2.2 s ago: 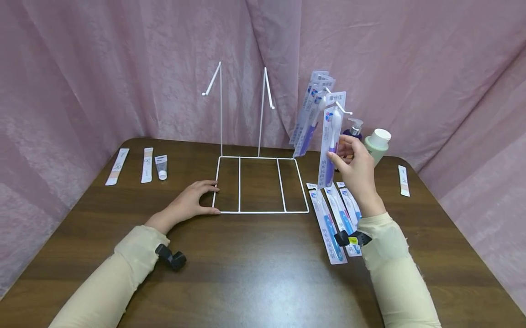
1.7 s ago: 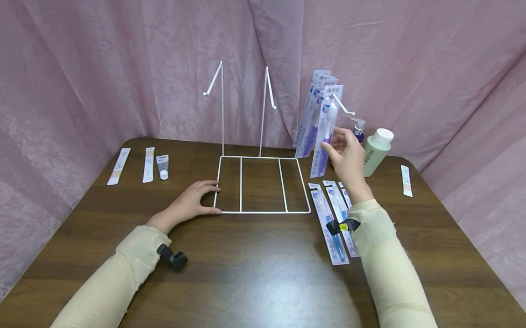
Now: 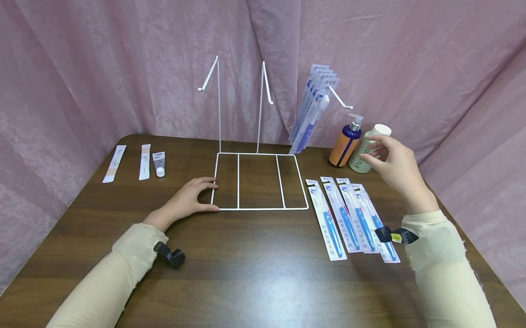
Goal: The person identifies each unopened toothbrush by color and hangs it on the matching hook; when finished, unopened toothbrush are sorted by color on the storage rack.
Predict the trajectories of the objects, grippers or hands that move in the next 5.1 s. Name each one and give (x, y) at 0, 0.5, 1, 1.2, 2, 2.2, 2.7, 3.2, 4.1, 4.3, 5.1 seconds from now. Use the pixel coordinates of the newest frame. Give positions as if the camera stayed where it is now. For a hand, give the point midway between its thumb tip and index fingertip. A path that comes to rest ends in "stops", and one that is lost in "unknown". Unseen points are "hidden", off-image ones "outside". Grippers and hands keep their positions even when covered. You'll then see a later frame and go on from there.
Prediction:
packaged blue toothbrush: (376, 222) (376, 222) (376, 222) (376, 222) (379, 223) (380, 222) (382, 221) (382, 220) (384, 216) (390, 208) hidden
right hand: (359, 146) (377, 166) (374, 191) (370, 200) (366, 214) (368, 213) (371, 211) (372, 209) (375, 204) (381, 194) unknown

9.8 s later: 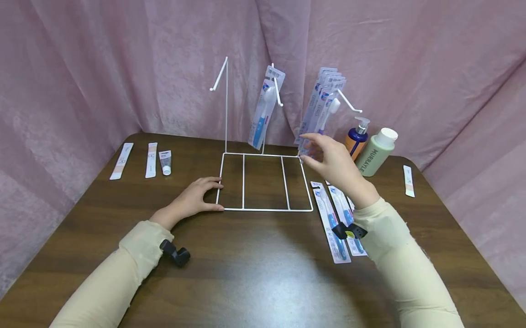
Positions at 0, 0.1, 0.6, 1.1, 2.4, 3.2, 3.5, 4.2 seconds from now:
packaged blue toothbrush: (362, 217) (362, 217) (362, 217) (362, 217) (361, 219) (367, 218) (376, 212) (397, 170)
right hand: (298, 146) (303, 153) (331, 176) (348, 192) (353, 205) (361, 202) (370, 193) (400, 154)

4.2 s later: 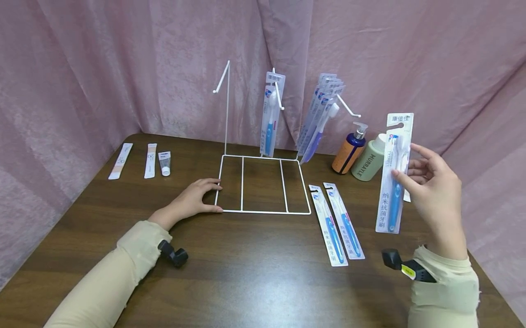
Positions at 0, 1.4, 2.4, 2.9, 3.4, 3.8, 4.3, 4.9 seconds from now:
packaged blue toothbrush: (394, 173) (291, 145) (276, 127) (274, 121) (269, 117) stops
right hand: (398, 158) (293, 133) (277, 119) (276, 113) (282, 114) (292, 127) (316, 148) (340, 185)

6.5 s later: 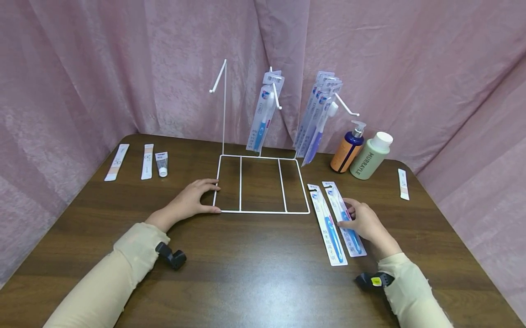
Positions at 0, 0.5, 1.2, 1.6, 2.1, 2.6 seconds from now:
packaged blue toothbrush: (344, 219) (346, 218) (356, 204) (374, 182) (383, 154) hidden
right hand: (337, 211) (340, 210) (354, 199) (370, 180) (374, 159) unknown

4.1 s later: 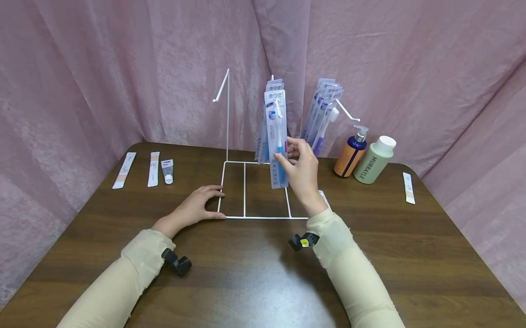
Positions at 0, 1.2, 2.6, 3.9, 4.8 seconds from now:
packaged blue toothbrush: (277, 139) (271, 129) stops
packaged blue toothbrush: (324, 197) (324, 197) (324, 197) (334, 229) (359, 189)
right hand: (278, 147) (278, 143) (327, 200) (329, 224) (358, 188)

